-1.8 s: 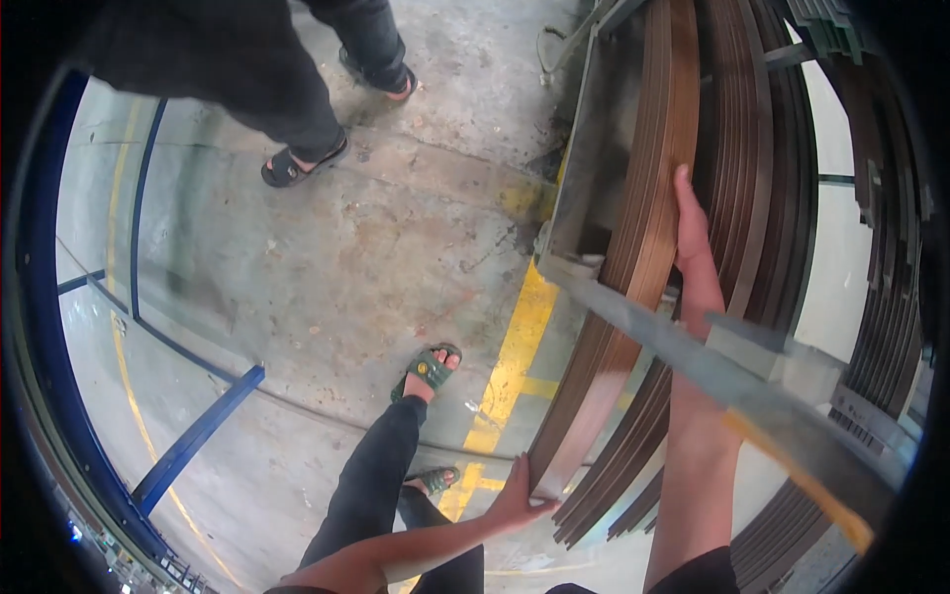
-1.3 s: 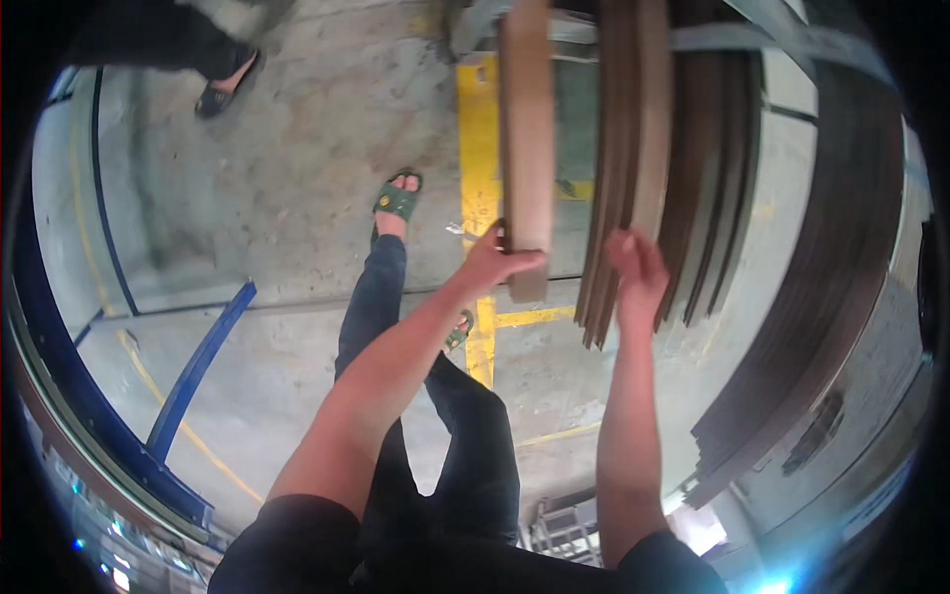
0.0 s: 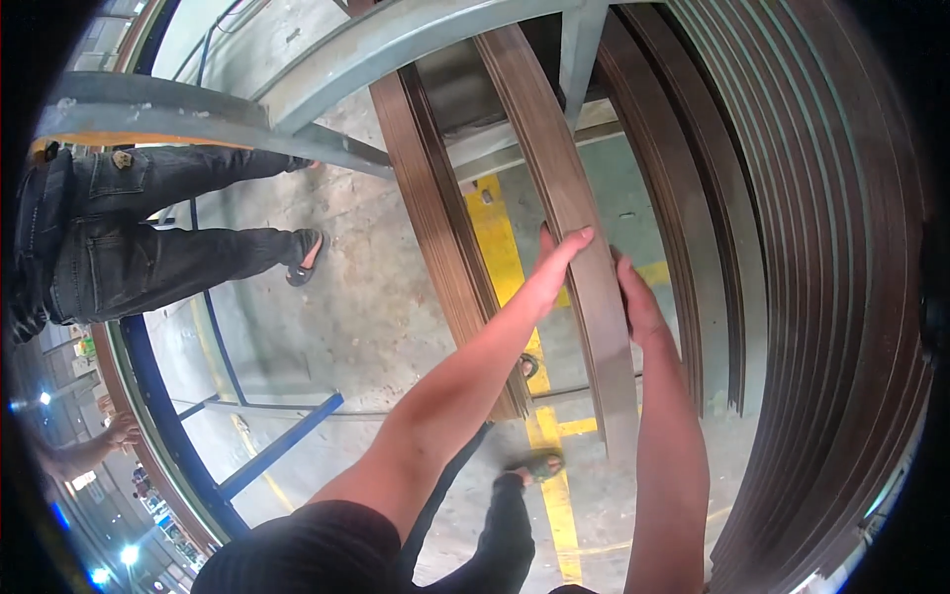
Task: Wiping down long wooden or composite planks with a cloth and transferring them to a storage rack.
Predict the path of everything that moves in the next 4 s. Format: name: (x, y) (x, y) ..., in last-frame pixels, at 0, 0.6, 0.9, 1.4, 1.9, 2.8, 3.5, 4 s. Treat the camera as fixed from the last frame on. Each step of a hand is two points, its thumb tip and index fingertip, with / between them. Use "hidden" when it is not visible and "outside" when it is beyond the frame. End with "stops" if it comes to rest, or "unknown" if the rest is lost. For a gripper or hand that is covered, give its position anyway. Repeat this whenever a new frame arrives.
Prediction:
bundle of long brown planks: (560, 186) (574, 219) (574, 287) (576, 309) (573, 310) outside (510, 560) outside
left hand: (587, 231)/(552, 223) (635, 416)/(583, 364) (629, 490)/(594, 446) (609, 444)/(596, 390) (518, 129)/(544, 140) (573, 544)/(603, 515) (554, 363)/(554, 334) (572, 575)/(606, 536)
right hand: (618, 260)/(604, 251) (592, 212)/(575, 222) (607, 344)/(598, 328) (606, 442)/(600, 395) (606, 484)/(604, 430) outside outside outside

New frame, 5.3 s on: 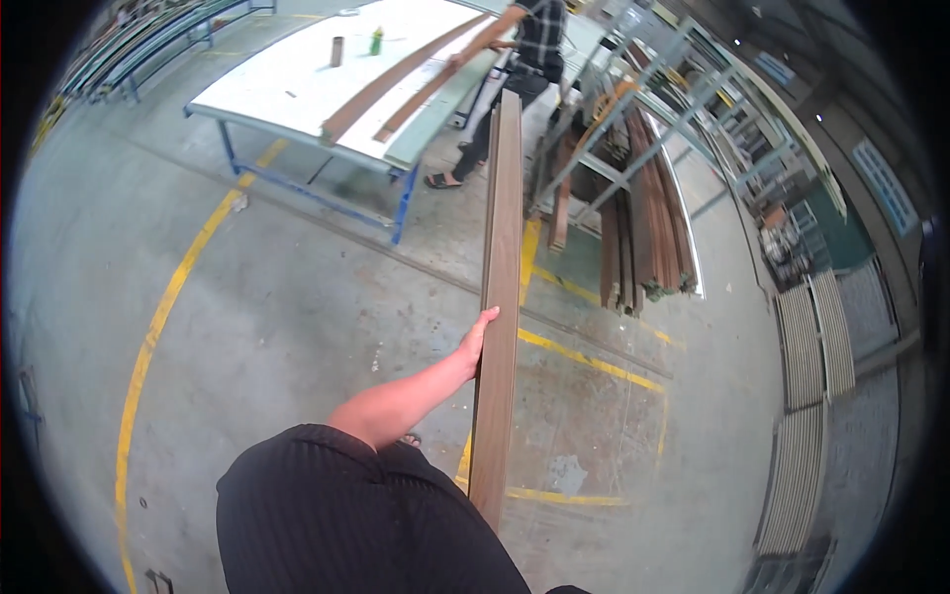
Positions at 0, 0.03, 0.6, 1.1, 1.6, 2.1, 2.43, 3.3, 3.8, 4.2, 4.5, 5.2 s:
bundle of long brown planks: (497, 364) (488, 366) (280, 382) (152, 299) (123, 234) (119, 181) (114, 152) (152, 96) (182, 68) (225, 44) (254, 27) (314, 10)
left hand: (495, 306)/(515, 321) (486, 305)/(506, 321) (260, 309)/(292, 318) (138, 256)/(158, 259) (104, 211)/(118, 209) (98, 169)/(110, 167) (99, 144)/(110, 143) (144, 79)/(153, 83) (187, 51)/(194, 56) (236, 24)/(242, 31) (269, 8)/(274, 14) outside/(336, 2)
right hand: (523, 581)/(535, 561) (515, 584)/(528, 564) (395, 581)/(419, 555) (227, 447)/(266, 434) unknown

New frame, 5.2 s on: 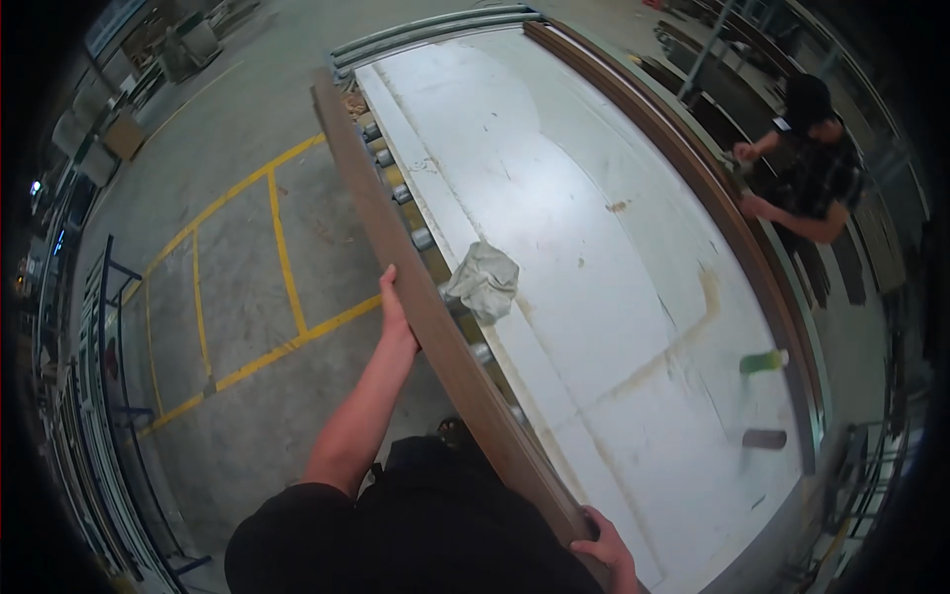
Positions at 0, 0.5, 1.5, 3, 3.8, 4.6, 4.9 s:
bundle of long brown planks: (465, 379) (526, 283) (542, 276) (542, 243) (494, 177) (460, 202) (461, 212)
left hand: (386, 265)/(421, 270) (469, 187)/(499, 194) (488, 175)/(510, 185) (498, 157)/(459, 153) (477, 144)/(458, 163) (445, 156)/(430, 167) (445, 160)/(430, 171)
right hand: (566, 547)/(584, 508) (618, 467)/(624, 435) (621, 428)/(637, 404) (609, 403)/(630, 381) (481, 167)/(487, 165) (449, 178)/(456, 176) (483, 222)/(495, 214)

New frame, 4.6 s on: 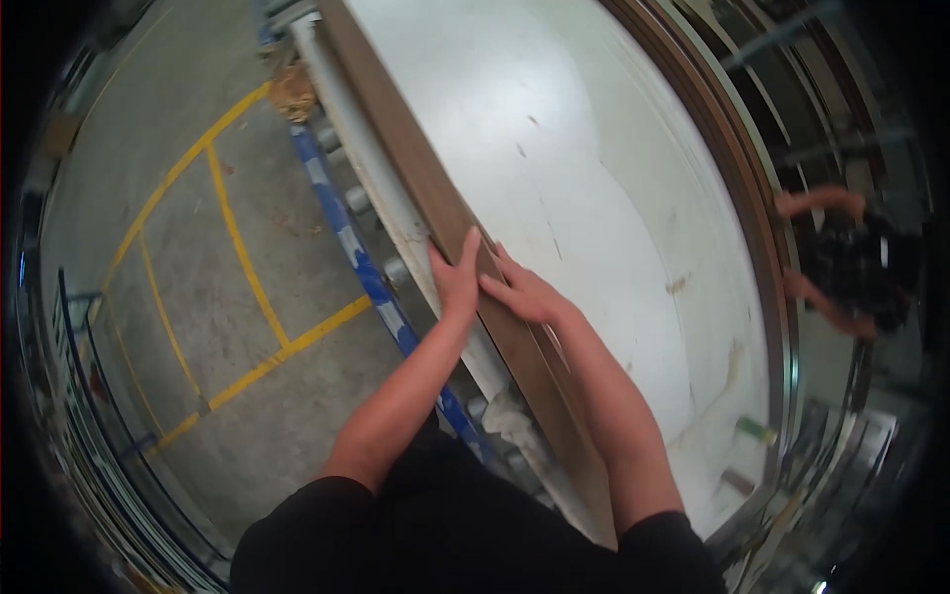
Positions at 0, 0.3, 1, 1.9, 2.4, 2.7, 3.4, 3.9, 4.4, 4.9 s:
bundle of long brown planks: (497, 312) (494, 317) (484, 353) (580, 453) (565, 437) (588, 464) (608, 498) (606, 488) (572, 420) (601, 466)
thin stack of long brown planks: hidden hidden (546, 285) (613, 397) stops
crumpled off-white cloth: (509, 425) (509, 425) (509, 425) (509, 425) (509, 425) (509, 425) (509, 425) (509, 425) (509, 425) (535, 440)
left hand: (471, 232)/(441, 226) (471, 236)/(440, 228) (453, 253)/(434, 247) (481, 208)/(472, 212) (488, 273)/(482, 217) (558, 455)/(610, 443) (569, 462)/(597, 454) (581, 455)/(603, 452) (537, 456)/(555, 431) (515, 441)/(519, 434)
right hand: (481, 280)/(482, 248) (527, 338)/(537, 308) (577, 370)/(604, 334) (631, 515)/(611, 533) (632, 513)/(610, 529) (628, 535)/(607, 537) (614, 539)/(632, 523) (618, 538)/(637, 523) (609, 536)/(643, 530) (546, 521)/(573, 505)

